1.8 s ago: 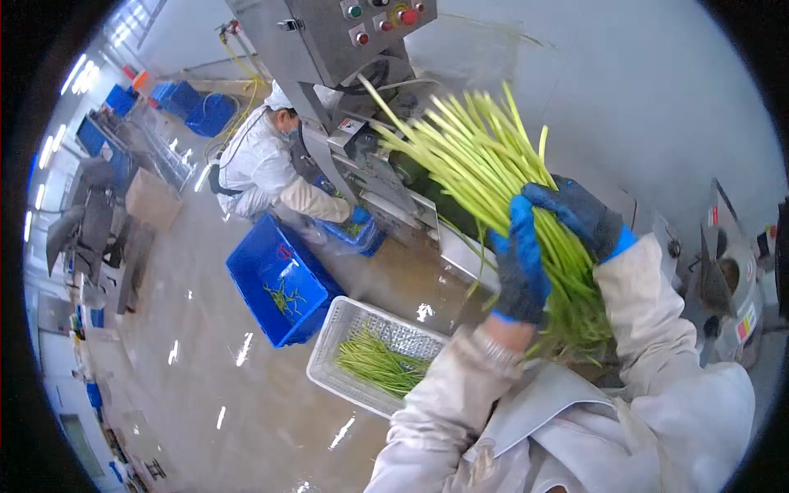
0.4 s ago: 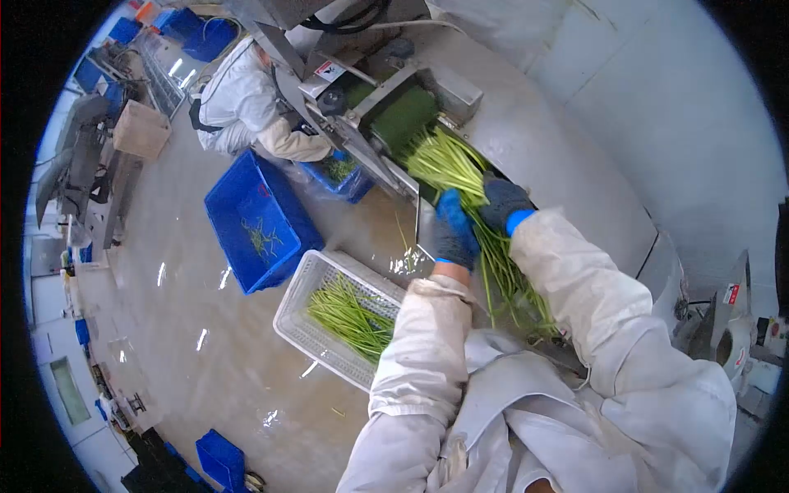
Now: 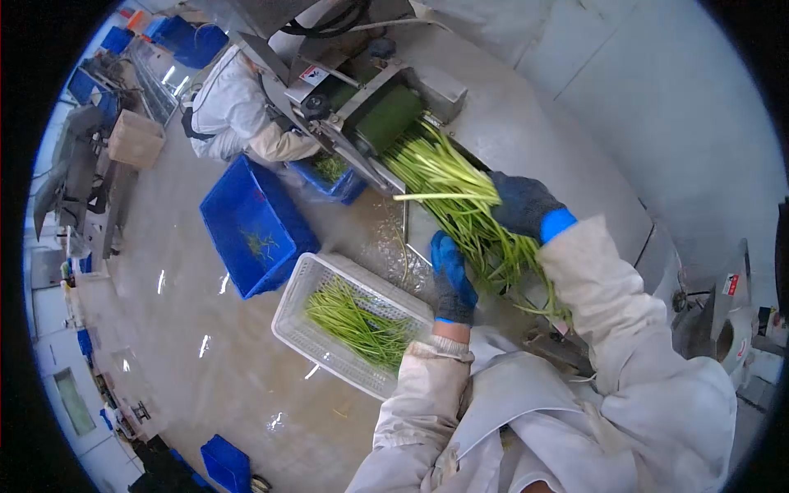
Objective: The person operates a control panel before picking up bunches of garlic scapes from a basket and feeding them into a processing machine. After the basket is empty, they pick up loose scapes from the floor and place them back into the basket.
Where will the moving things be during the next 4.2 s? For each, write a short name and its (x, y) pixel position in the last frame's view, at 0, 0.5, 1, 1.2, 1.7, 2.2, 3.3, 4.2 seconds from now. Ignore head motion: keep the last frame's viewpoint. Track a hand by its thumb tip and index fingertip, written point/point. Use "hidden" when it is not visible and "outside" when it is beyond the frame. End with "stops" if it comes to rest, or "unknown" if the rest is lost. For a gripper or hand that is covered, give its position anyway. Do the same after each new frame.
bunch of garlic scapes: (475, 210) (487, 203) (488, 204) (492, 206) (641, 233) (524, 224) (518, 314) (518, 314)
single garlic scape: (406, 256) (406, 256) (406, 256) (406, 256) (406, 256) (406, 256) (407, 233) hidden
left hand: (464, 248)/(458, 230) (445, 240)/(444, 223) (402, 305)/(406, 288) (402, 311)/(406, 293) (415, 310)/(420, 290) (503, 268)/(508, 251) (358, 359)/(359, 356) (345, 329)/(342, 336)
right hand: (494, 208)/(493, 183) (505, 216)/(502, 180) (501, 209)/(508, 186) (503, 209)/(510, 184) (628, 187)/(628, 172) (495, 214)/(497, 183) (401, 267)/(412, 261) (378, 329)/(381, 316)

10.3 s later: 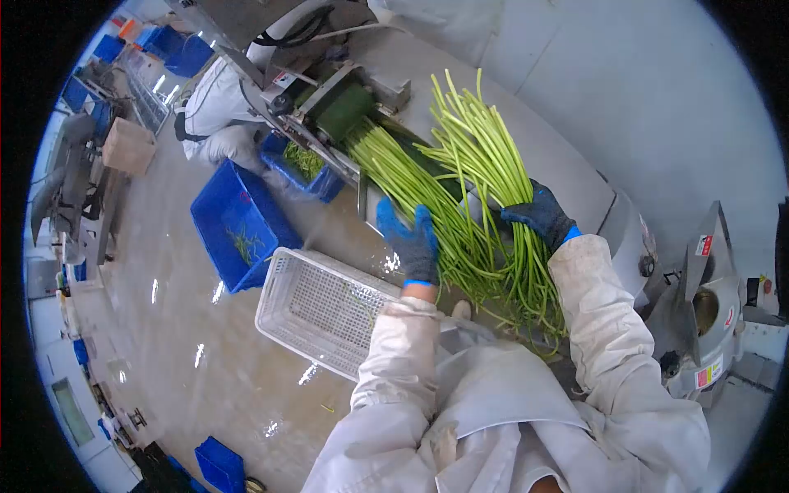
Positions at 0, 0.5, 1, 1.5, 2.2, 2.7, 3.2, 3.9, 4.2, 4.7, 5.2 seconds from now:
bunch of garlic scapes: (512, 210) (517, 168) (612, 138) (492, 215) (461, 221) (481, 239) stops
white perforated plastic basket: (330, 312) (330, 312) (330, 312) (330, 312) (330, 312) (330, 312) (330, 312) (330, 312) (330, 312) (330, 312) (306, 332)
small handful of garlic scapes: hidden hidden hidden hidden hidden (336, 309) (336, 309) (329, 287) (313, 313) (338, 338) (352, 336)
left hand: (416, 207)/(383, 201) (524, 169)/(486, 136) (625, 191)/(543, 127) (490, 229)/(483, 211) (442, 254)/(444, 248) (361, 358)/(357, 353) (335, 278)/(318, 277) (351, 290)/(349, 293) (337, 303)/(338, 301) (341, 366)/(327, 365) (324, 386)/(327, 386)
right hand: (503, 215)/(504, 185) (514, 174)/(510, 145) (603, 173)/(580, 124) (492, 235)/(489, 212) (456, 234)/(468, 189) (398, 339)/(392, 321) (418, 282)/(418, 271) (402, 269)/(403, 270) (385, 266)/(382, 261) (343, 321)/(345, 322) (364, 351)/(367, 354)

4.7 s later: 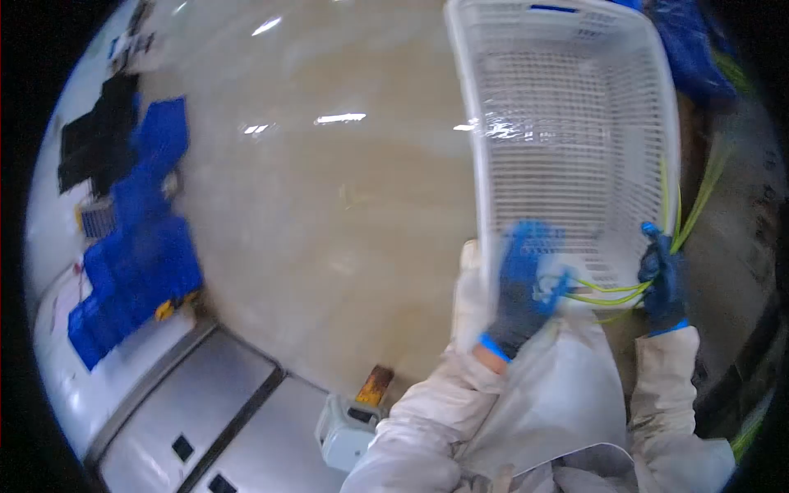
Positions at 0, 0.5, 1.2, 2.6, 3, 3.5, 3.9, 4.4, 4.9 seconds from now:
white perforated plastic basket: (567, 154) (550, 129) hidden hidden hidden hidden hidden hidden hidden
small handful of garlic scapes: (660, 269) (729, 375) hidden hidden hidden hidden hidden hidden hidden
left hand: (564, 272)/(545, 233) (425, 205)/(424, 208) unknown
right hand: (659, 238)/(647, 231) (697, 402)/(682, 397) unknown

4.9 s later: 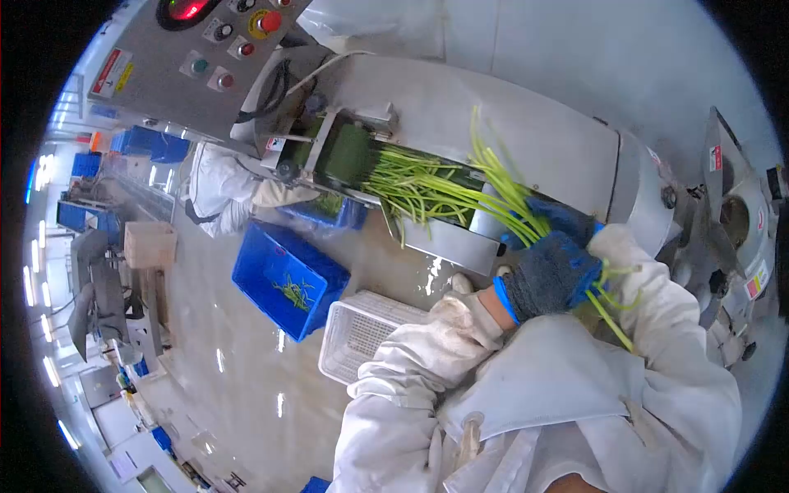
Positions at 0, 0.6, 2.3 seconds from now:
small handful of garlic scapes: (536, 232) (557, 193) (661, 206)
left hand: (587, 286)/(584, 274) (597, 289)/(614, 260) (521, 250)/(530, 226)
right hand: (537, 208)/(522, 211) (563, 204)/(536, 202) (682, 242)/(659, 198)

